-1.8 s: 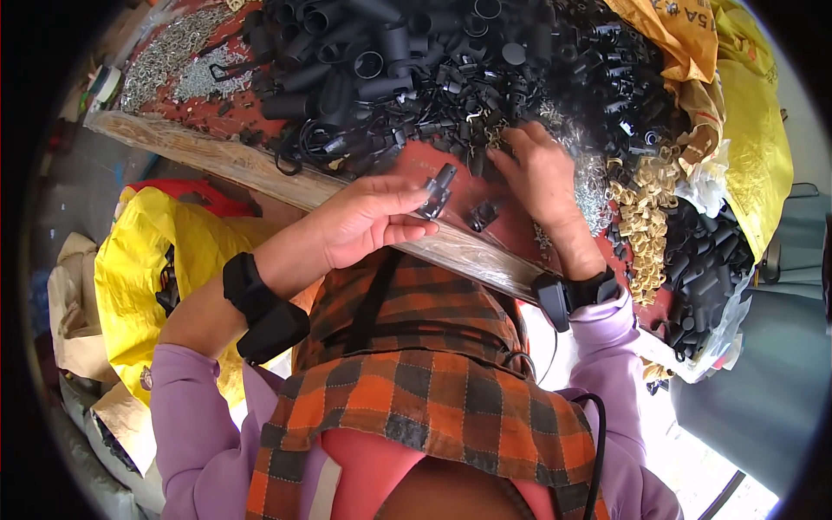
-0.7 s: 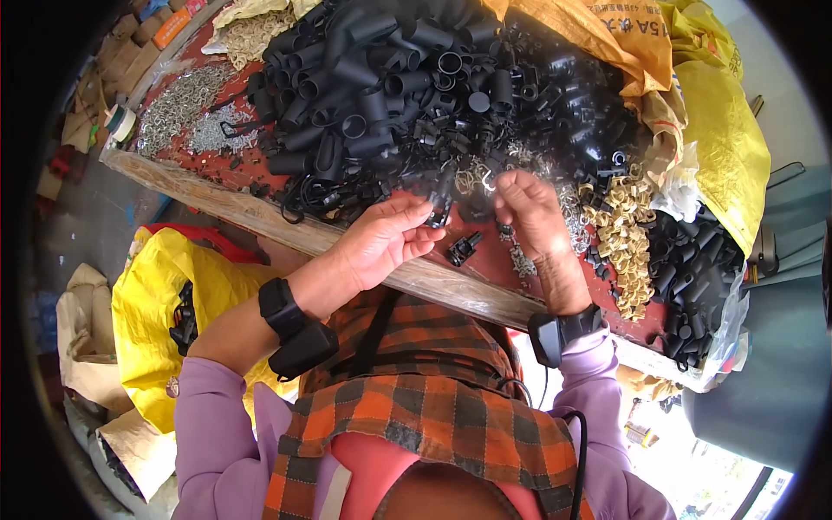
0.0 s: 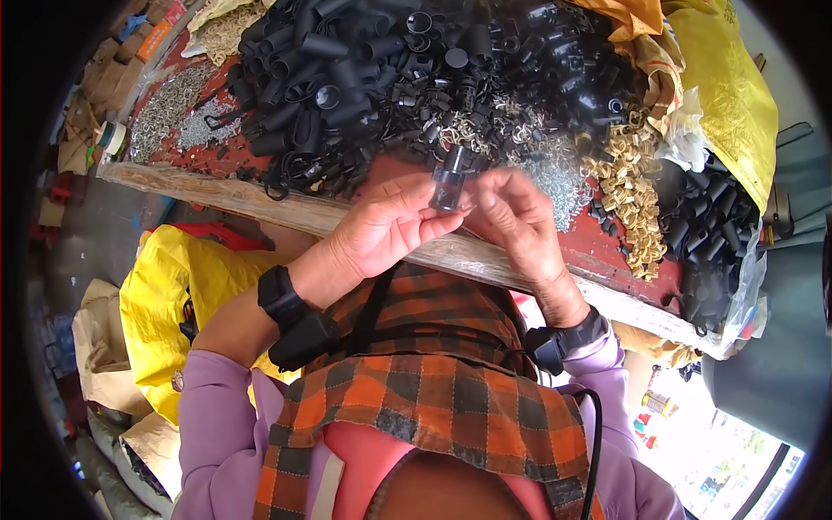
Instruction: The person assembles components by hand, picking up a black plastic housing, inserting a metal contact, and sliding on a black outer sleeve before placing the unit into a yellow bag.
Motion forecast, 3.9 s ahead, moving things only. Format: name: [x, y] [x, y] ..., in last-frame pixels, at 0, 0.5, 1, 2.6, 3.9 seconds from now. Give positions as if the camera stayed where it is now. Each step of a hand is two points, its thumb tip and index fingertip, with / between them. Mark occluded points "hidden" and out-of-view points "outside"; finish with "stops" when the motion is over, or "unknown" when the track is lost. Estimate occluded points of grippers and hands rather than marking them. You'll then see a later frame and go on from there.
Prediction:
black plastic housing: [450, 182] [460, 200] [458, 214] [396, 190] [454, 201]
small metal contact: [475, 175] [479, 211] hidden hidden hidden
left hand: [424, 183]/[456, 183] [432, 199]/[457, 197] [437, 214]/[459, 214] [384, 187]/[397, 192] [433, 206]/[450, 205]
right hand: [484, 192]/[479, 190] [493, 213]/[496, 214] [465, 236]/[477, 236] [602, 163]/[602, 167] [459, 205]/[463, 197]

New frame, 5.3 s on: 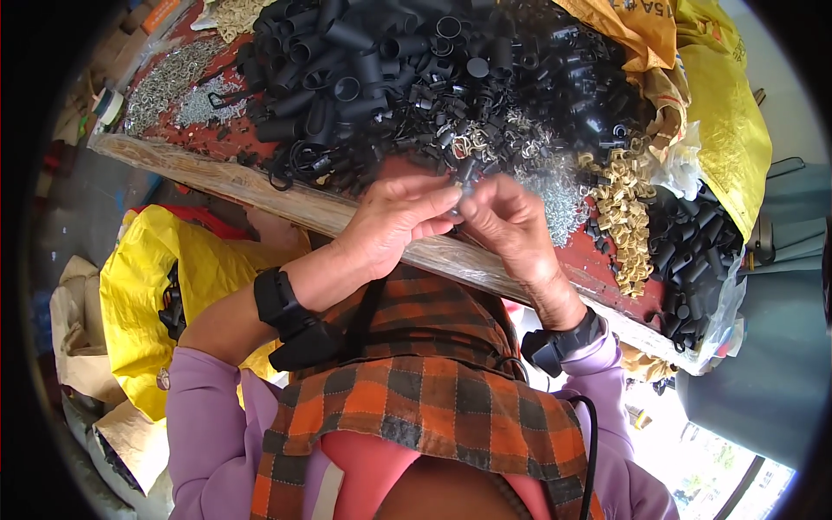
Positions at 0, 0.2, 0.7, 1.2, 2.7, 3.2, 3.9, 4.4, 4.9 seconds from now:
black plastic housing: [463, 186] [461, 211] [436, 184] [403, 182] hidden [379, 281] hidden hidden hidden
black plastic housing: [459, 216] [459, 216] [459, 216] [459, 216] [459, 216] [459, 216] [459, 216] [455, 215] [420, 229]
black outer sleeve: [502, 53] [502, 53] [502, 53] [598, 84] [460, 261] [410, 288] [126, 302] hidden hidden
beige plastic clip: hidden hidden [429, 192] [398, 191] hidden hidden hidden hidden hidden
small black button: [458, 212] [468, 208] hidden hidden hidden [411, 285] hidden hidden hidden
left hand: [446, 189]/[457, 184] [447, 203]/[464, 210] [418, 180]/[434, 186] [388, 181]/[400, 178] [435, 233]/[447, 232] [409, 212]/[459, 234] [131, 273]/[138, 260] [380, 225]/[379, 212] [409, 217]/[425, 225]
right hand: [466, 206]/[464, 207] [457, 223]/[468, 188] [494, 81]/[528, 66] [636, 78]/[610, 73] [436, 282]/[443, 225] [406, 311]/[403, 253] [488, 236]/[485, 198] [476, 225]/[468, 195] [462, 195]/[454, 175]

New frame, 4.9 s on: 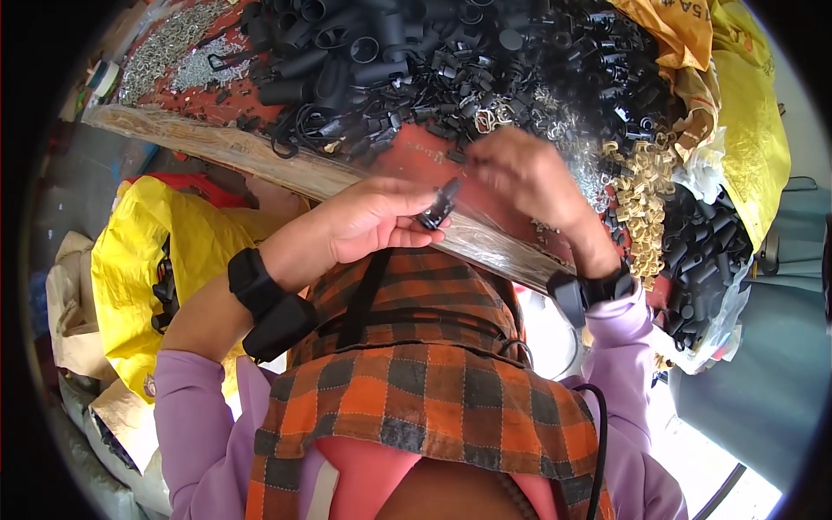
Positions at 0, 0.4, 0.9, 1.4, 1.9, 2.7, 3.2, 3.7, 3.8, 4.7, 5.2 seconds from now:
black plastic housing: [439, 207] [429, 188] [455, 187] [452, 183] [455, 188] [455, 188] [463, 198] [465, 221] [457, 214] [435, 199] [424, 197]
left hand: [427, 193]/[443, 202] [412, 178]/[432, 186] [428, 174]/[466, 173] [426, 167]/[460, 172] [430, 179]/[457, 184] [426, 181]/[460, 188] [440, 197]/[464, 193] [448, 219]/[465, 218] [439, 211]/[455, 213] [416, 198]/[432, 199] [409, 198]/[425, 196]
right hand: [484, 172]/[478, 151] [491, 119]/[498, 117] [479, 175]/[471, 185] [472, 200]/[477, 191] [497, 194]/[487, 189] [486, 206]/[491, 206] [471, 212]/[483, 216] [475, 235]/[487, 221] [519, 212]/[521, 204] [611, 146]/[618, 139] [626, 138]/[629, 142]

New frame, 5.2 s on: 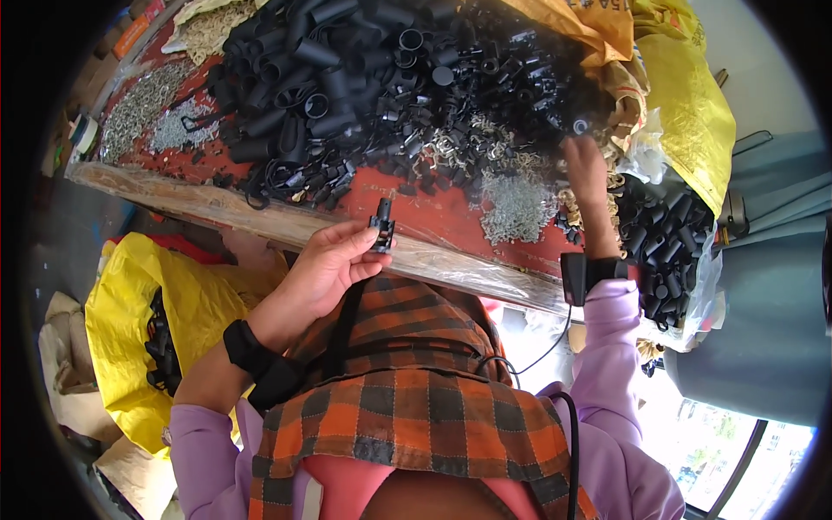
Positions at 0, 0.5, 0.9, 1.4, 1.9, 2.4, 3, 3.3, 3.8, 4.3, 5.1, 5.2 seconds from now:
black plastic housing: [381, 227] [400, 210] [401, 214] [351, 197] [364, 201] [389, 200] [408, 192] [406, 190] [409, 197] [416, 231] [364, 179] [360, 168]
beige plastic clip: hidden [429, 198] [405, 222] [353, 197] [367, 198] [393, 201] [400, 204] [403, 206] [408, 209] [390, 200] [362, 187] [358, 176]
small black button: hidden hidden hidden hidden [431, 171] [421, 185] [414, 198] [416, 203] [420, 211] hidden hidden hidden
left hand: [368, 230]/[383, 228] [385, 216]/[402, 214] [386, 219]/[403, 216] [341, 193]/[358, 195] [352, 192]/[366, 193] [382, 195]/[392, 193] [399, 204]/[408, 194] [397, 205]/[405, 192] [398, 203]/[408, 195] [401, 207]/[423, 217] [352, 178]/[364, 175] [348, 169]/[360, 165]
right hand: [562, 141]/[566, 145] [445, 179]/[426, 186] [410, 213]/[407, 207] [436, 187]/[433, 169] [432, 173]/[423, 161] [431, 180]/[423, 174] [424, 198]/[421, 192] [419, 210]/[417, 193] [433, 208]/[426, 202] [416, 215]/[417, 202] [452, 82]/[453, 65] [456, 78]/[460, 70]

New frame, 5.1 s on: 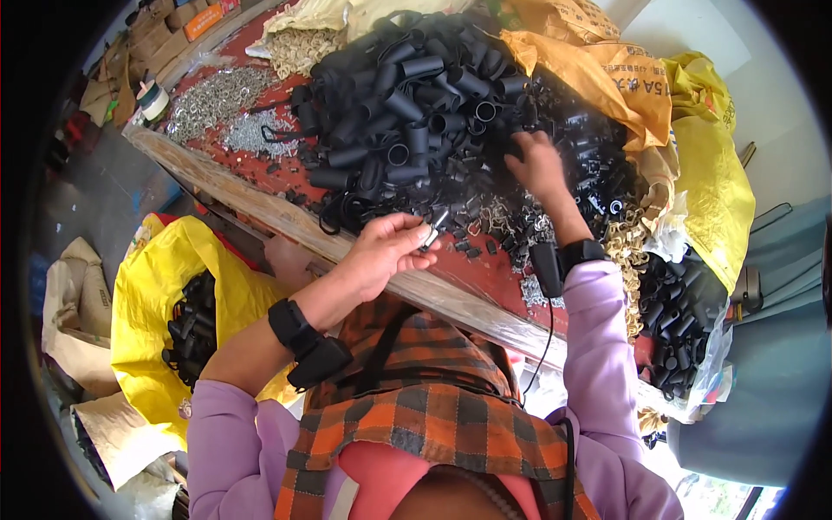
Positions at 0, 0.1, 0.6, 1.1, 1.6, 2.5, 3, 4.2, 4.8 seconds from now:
black plastic housing: [433, 230] [432, 221] [448, 234] [427, 265] [406, 295] hidden hidden hidden hidden
black outer sleeve: [514, 147] [514, 153] [488, 233] [472, 255] [445, 291] [433, 315] [326, 298] hidden hidden
left hand: [424, 228]/[433, 227] [422, 219]/[431, 217] [450, 231]/[457, 221] [447, 246]/[446, 244] [418, 223]/[466, 251] [431, 252]/[458, 277] [341, 294]/[355, 274] [461, 238]/[463, 227] [431, 239]/[434, 238]
right hand: [514, 156]/[516, 139] [519, 154]/[523, 147] [513, 236]/[496, 217] [494, 252]/[476, 247] [464, 281]/[463, 271] [434, 329]/[445, 299] [439, 303]/[442, 262] [513, 177]/[514, 161] [476, 243]/[471, 235]

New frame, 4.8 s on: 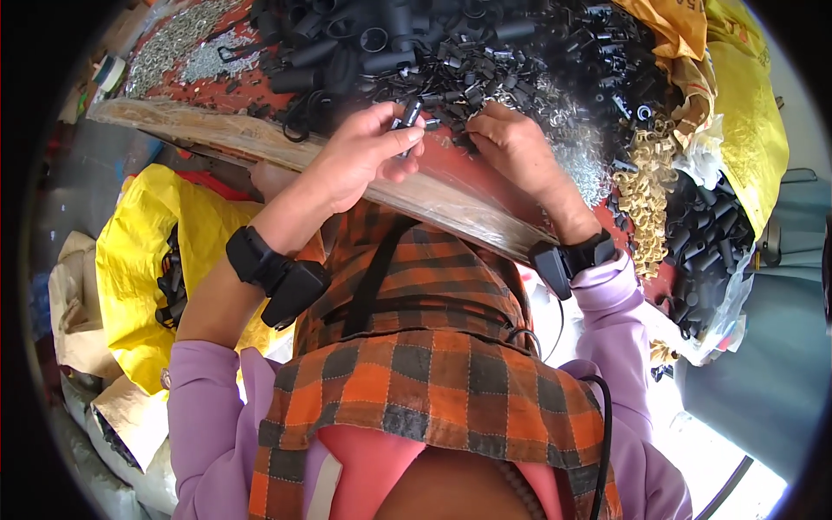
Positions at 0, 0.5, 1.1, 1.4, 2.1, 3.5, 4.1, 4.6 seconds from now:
black plastic housing: [407, 123] [447, 122] [519, 138] [525, 124] hidden [454, 164] [443, 135] [445, 134]
left hand: [419, 129]/[424, 129] [456, 142]/[453, 131] [524, 161]/[514, 136] [539, 147]/[516, 130] [480, 175]/[497, 182] [442, 166]/[456, 169] [432, 137]/[442, 142] [427, 135]/[432, 140]
right hand: [479, 136]/[473, 126] [485, 127]/[482, 116] [537, 155]/[522, 156] [559, 144]/[537, 135] [508, 186]/[508, 188] [493, 130]/[492, 123] [490, 122]/[487, 110] [489, 116]/[492, 110]

